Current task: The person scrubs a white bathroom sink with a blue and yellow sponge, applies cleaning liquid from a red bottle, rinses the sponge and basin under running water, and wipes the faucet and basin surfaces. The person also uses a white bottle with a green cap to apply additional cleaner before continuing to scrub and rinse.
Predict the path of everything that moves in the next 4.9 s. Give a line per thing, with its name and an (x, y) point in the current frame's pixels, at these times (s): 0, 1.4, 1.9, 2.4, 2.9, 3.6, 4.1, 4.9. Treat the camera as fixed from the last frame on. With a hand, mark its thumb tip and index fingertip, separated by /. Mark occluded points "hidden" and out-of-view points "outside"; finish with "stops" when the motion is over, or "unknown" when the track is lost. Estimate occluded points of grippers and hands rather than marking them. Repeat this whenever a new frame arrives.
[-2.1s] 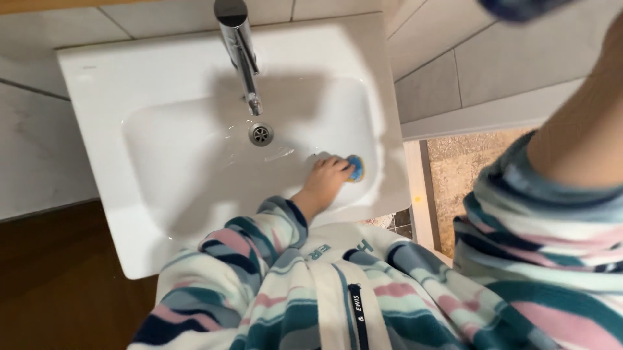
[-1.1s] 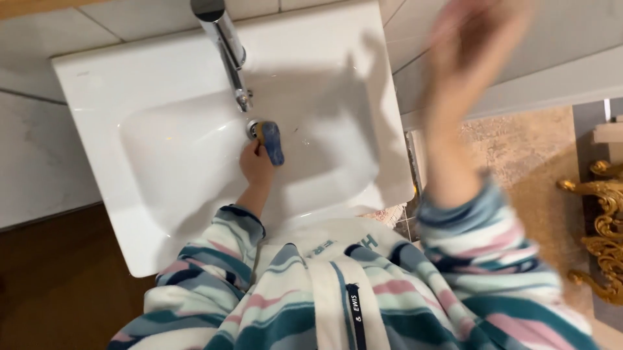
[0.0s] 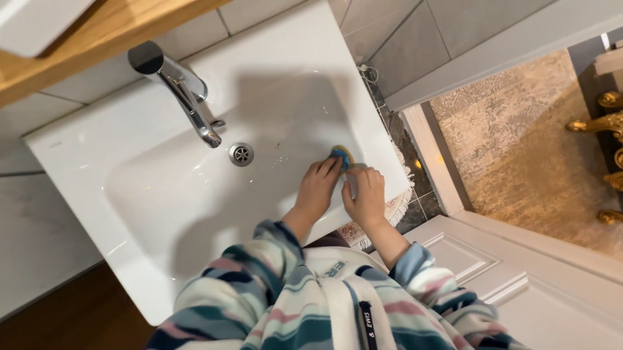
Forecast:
blue and yellow sponge: (339, 159) (342, 147) (341, 146) (342, 144) (346, 142) (341, 147) (341, 139) (335, 136)
right hand: (347, 184)/(347, 172) (348, 180)/(353, 163) (350, 179)/(356, 161) (348, 173)/(347, 148) (346, 172)/(345, 148) (340, 180)/(347, 152) (340, 174)/(347, 146) (336, 172)/(340, 147)

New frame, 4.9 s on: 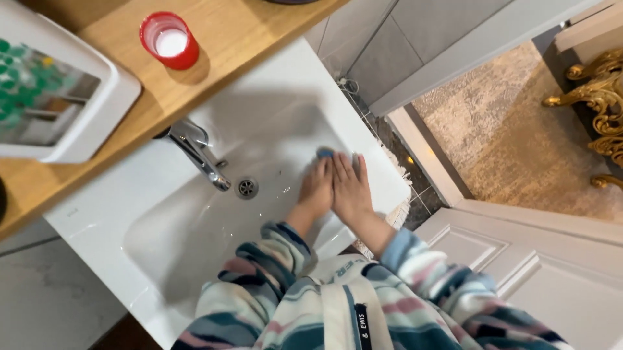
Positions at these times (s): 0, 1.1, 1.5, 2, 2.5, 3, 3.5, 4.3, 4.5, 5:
blue and yellow sponge: (325, 157) (330, 165) (328, 159) (331, 171) (337, 189) (338, 185) (343, 173) (336, 181) (334, 179) (330, 179)
left hand: (328, 189)/(331, 167) (333, 194)/(334, 169) (332, 190)/(332, 167) (334, 197)/(335, 173) (344, 177)/(327, 166) (339, 170)/(326, 178) (340, 162)/(329, 167) stops
right hand: (332, 191)/(331, 166) (334, 197)/(335, 166) (333, 194)/(333, 163) (339, 202)/(338, 171) (374, 177)/(387, 155) (373, 173)/(386, 153) stops

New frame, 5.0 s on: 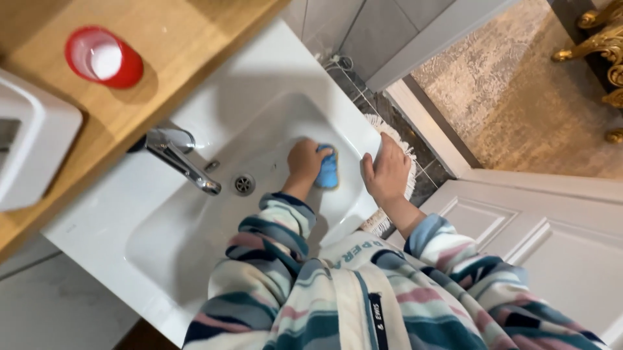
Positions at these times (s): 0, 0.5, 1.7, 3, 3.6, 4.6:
blue and yellow sponge: (326, 167) (327, 157) (239, 249) (231, 260) (213, 253) (213, 253)
chrome faucet lever: (181, 156) (181, 156) (181, 156) (165, 133) (170, 135) (170, 135)
left hand: (332, 150)/(318, 152) (332, 143)/(318, 149) (242, 227)/(225, 227) (221, 244)/(210, 255) (215, 178)/(230, 173) (206, 174)/(218, 171)
right hand: (365, 155)/(381, 134) (336, 140)/(370, 111) (328, 158)/(341, 109) (150, 148)/(163, 168) (222, 183)/(215, 188) (177, 183)/(199, 175)

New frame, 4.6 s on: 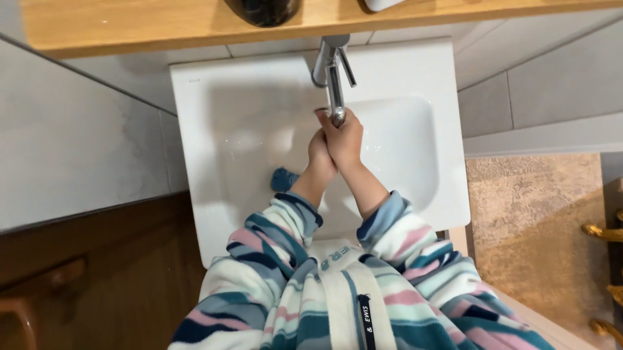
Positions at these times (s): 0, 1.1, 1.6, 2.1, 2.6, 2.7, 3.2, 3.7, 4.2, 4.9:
left hand: (328, 121)/(339, 125) (304, 130)/(325, 119) (318, 113)/(334, 112) (325, 123)/(338, 125) (315, 136)/(326, 136) (315, 135)/(326, 134) (314, 131)/(325, 129) (321, 121)/(331, 123) (215, 107)/(200, 94) (320, 135)/(324, 111)
right hand: (313, 110)/(327, 117) (332, 112)/(328, 120) (355, 86)/(340, 79) (367, 103)/(351, 99) (356, 132)/(342, 123) (356, 133)/(343, 123) (355, 138)/(345, 130) (371, 42)/(366, 40) (418, 65)/(412, 67) (330, 146)/(324, 147)

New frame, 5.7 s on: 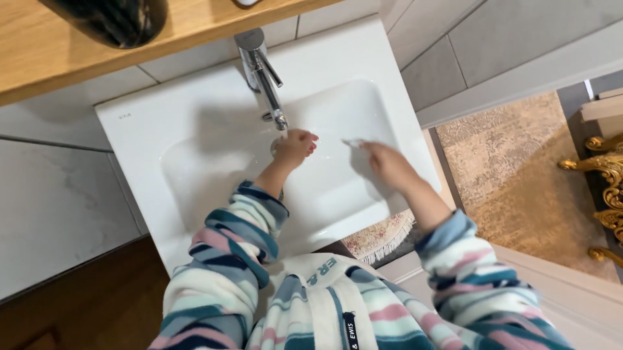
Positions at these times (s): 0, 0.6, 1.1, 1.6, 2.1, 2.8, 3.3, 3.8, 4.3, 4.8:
blue and yellow sponge: (271, 184) (283, 178) (293, 164) (295, 149) (280, 140) (372, 149) (375, 144) (380, 154) (380, 158) (377, 153)
left hand: (312, 138)/(314, 141) (289, 183)/(281, 166) (269, 139)/(272, 149) (288, 135)/(293, 134) (295, 136)/(293, 132) (374, 156)/(365, 141) (374, 148)/(370, 145) (380, 152)/(375, 150) (383, 160)/(374, 156) (382, 161)/(371, 146)
right hand: (369, 160)/(362, 146) (296, 185)/(292, 171) (301, 163)/(297, 148) (298, 161)/(299, 141) (332, 181)/(329, 162) (397, 161)/(394, 152) (399, 159)/(398, 154) (397, 160)/(397, 151) (397, 161)/(396, 151) (405, 159)/(410, 146)

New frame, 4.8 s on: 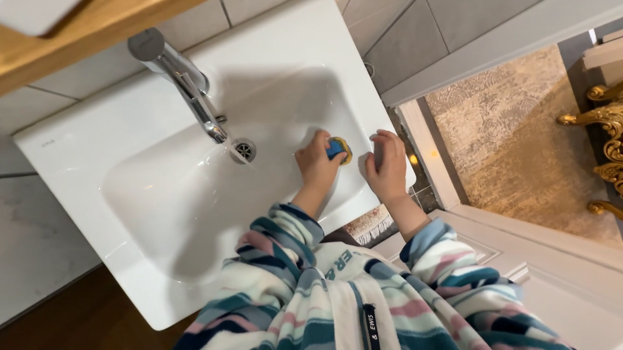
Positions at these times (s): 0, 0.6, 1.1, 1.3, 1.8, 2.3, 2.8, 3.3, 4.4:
blue and yellow sponge: (339, 150) (347, 161) (346, 144) (326, 138) (271, 204) (233, 209) (225, 207) (218, 204) (236, 179)
left hand: (348, 156)/(333, 140) (347, 140)/(335, 141) (347, 135)/(334, 135) (327, 126)/(325, 126) (279, 193)/(265, 185) (247, 154)/(248, 155) (246, 183)/(237, 173) (229, 208)/(212, 188) (190, 168)/(232, 151)
right hand: (369, 156)/(372, 140) (367, 156)/(372, 139) (365, 157)/(372, 139) (362, 156)/(371, 139) (248, 142)/(245, 156) (290, 119)/(282, 122) (307, 165)/(304, 155) (243, 156)/(237, 156) (285, 66)/(286, 30)

